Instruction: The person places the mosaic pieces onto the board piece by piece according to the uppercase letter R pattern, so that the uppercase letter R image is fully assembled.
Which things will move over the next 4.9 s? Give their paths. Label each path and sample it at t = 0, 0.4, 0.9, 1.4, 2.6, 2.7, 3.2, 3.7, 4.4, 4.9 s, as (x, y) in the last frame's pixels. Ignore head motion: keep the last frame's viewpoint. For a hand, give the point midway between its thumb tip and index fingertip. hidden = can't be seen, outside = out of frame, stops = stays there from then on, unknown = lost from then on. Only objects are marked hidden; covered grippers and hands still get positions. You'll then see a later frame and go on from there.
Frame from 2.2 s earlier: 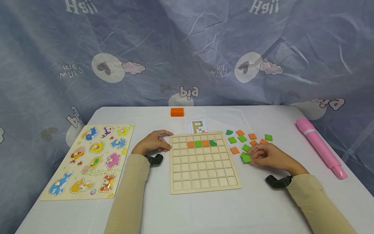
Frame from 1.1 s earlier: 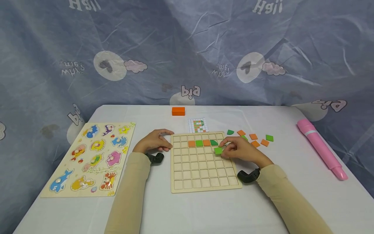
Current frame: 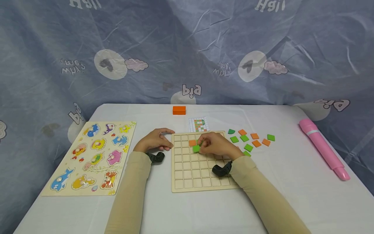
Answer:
right hand: (203, 149) (201, 150) (200, 151) (201, 149) (242, 141) (243, 142) (244, 143) (243, 148) stops

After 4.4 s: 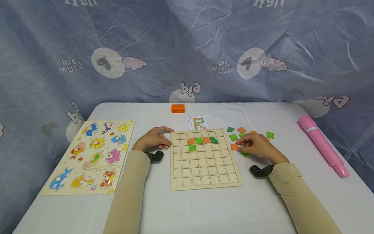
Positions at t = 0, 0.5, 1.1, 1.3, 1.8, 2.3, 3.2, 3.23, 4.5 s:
orange square tile: (235, 147) (234, 146) (226, 146) (219, 147) (207, 150) (197, 154) (193, 155) stops
right hand: (242, 148) (241, 147) (233, 147) (227, 148) (214, 151) (204, 154) (200, 156) (200, 156) (250, 147)

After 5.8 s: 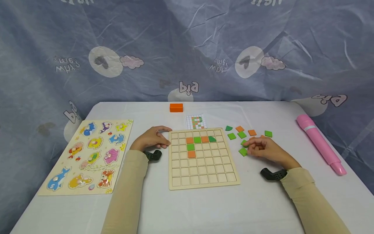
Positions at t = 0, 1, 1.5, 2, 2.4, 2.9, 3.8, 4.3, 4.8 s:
light green square tile: (243, 151) (242, 151) (244, 149) (241, 150) (235, 151) (222, 151) (204, 152) (200, 153) (200, 154)
right hand: (251, 150) (250, 152) (252, 152) (249, 151) (243, 153) (230, 153) (210, 153) (207, 154) (207, 155)

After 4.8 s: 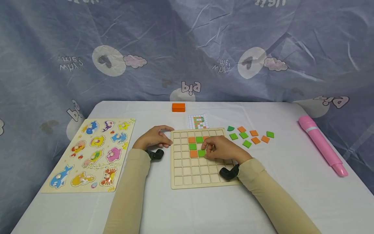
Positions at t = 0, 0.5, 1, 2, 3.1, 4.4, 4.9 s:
orange square tile: (265, 139) (265, 139) (265, 139) (265, 139) (266, 139) (263, 135) (250, 137)
right hand: (209, 154) (214, 147) (237, 138) (275, 132) (274, 140) (270, 137) (258, 138)

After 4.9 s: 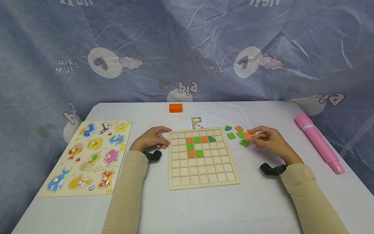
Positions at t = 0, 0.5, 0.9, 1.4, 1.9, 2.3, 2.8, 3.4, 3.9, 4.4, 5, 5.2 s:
orange square tile: (247, 136) (232, 141) (221, 145) (211, 151) (207, 152) stops
right hand: (255, 137) (240, 142) (228, 146) (217, 152) (214, 153) (215, 154) (215, 154) (218, 146) (232, 131) stops

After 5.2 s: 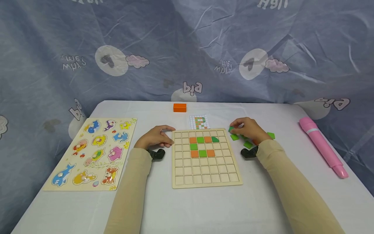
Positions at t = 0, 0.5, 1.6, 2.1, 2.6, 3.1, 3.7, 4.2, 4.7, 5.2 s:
dark green quarter-circle tile: (231, 129) (230, 135) (219, 152) stops
right hand: (235, 130) (233, 135) (223, 153) (223, 153) (226, 152) (227, 149) (249, 133) (275, 129) (284, 129) (282, 133)

